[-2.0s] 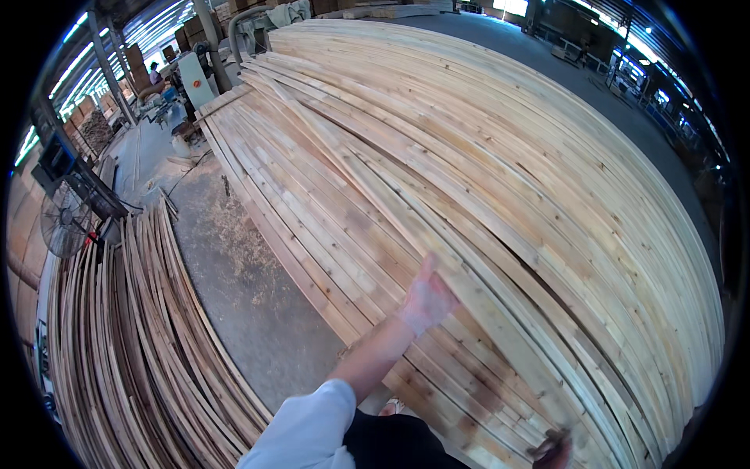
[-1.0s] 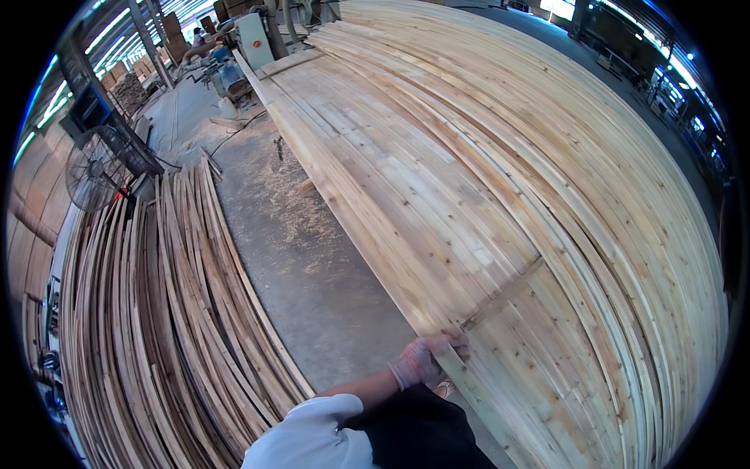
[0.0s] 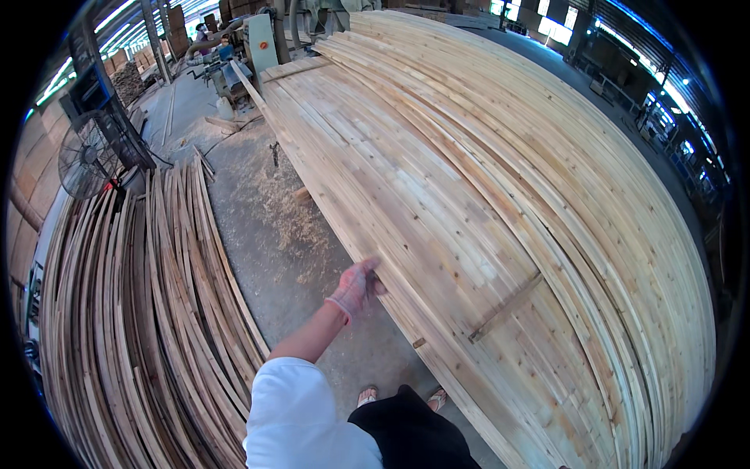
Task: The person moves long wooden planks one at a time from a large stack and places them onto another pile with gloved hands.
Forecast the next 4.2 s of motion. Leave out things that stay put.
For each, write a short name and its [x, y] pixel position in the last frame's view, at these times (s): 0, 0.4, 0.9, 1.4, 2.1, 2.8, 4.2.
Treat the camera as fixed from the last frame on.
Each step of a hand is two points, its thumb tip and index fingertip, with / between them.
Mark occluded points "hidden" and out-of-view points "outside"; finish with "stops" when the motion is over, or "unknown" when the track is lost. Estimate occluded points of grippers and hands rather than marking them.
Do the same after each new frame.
long pale wooden plank: [381, 285] [395, 306] [417, 346] [380, 330] [356, 231] [330, 108] [330, 108]
long pale wooden plank: hidden hidden hidden hidden hidden [604, 249] [456, 283]
left hand: [378, 259]/[386, 262] [398, 288]/[408, 291] [406, 332]/[411, 336] [393, 334]/[402, 341] [347, 294]/[362, 304] [345, 398]/[350, 404] [494, 338]/[497, 346]
right hand: [563, 467]/outside [501, 409]/[505, 418] [472, 401]/[480, 400] [464, 406]/[465, 405] [528, 408]/[529, 400] [631, 298]/[639, 293] outside

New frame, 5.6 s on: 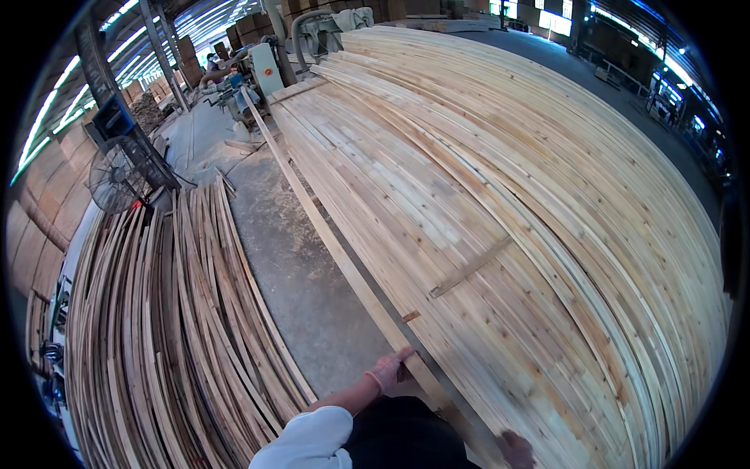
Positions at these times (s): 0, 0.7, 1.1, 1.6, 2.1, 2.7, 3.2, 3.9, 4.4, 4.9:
long pale wooden plank: [377, 312] [328, 219] [354, 250] [352, 263] [331, 228] [256, 100] [256, 100] [256, 100] [256, 100] hidden
long pale wooden plank: hidden hidden hidden hidden hidden [588, 235] [548, 214] [423, 238] [377, 250] [371, 278]
left hand: [411, 348]/[418, 354] [336, 211]/[343, 216] [365, 294]/[383, 307] [349, 269]/[359, 276] [383, 306]/[389, 317] [323, 310]/[338, 309] [357, 317]/[367, 327] [445, 284]/[457, 294] [401, 291]/[410, 297] [404, 316]/[408, 324]
right hand: [499, 439]/[502, 439] [528, 427]/[522, 441] [431, 336]/[439, 344] [435, 370]/[444, 375] [428, 316]/[439, 320] [612, 280]/[628, 273] [611, 296]/[619, 293] [480, 352]/[494, 344] outside outside

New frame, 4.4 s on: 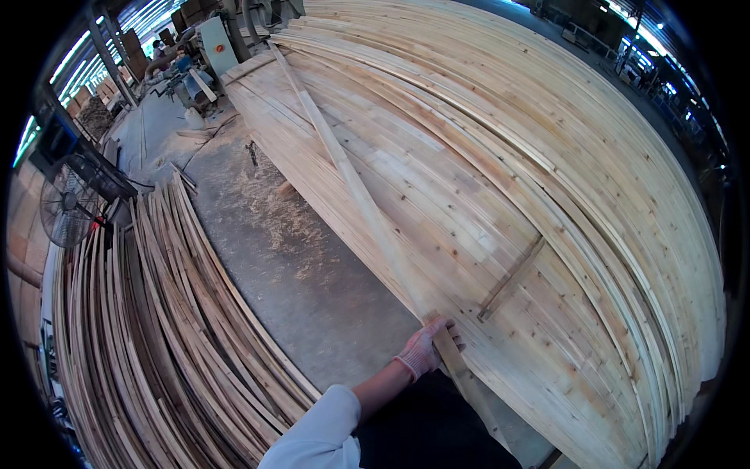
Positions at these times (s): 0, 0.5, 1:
long pale wooden plank: [404, 271] [407, 311] [394, 321]
left hand: [443, 318]/[450, 321] [452, 348]/[457, 354] [429, 342]/[437, 345]
right hand: [529, 468]/outside [551, 460]/[547, 460] [548, 429]/[546, 431]

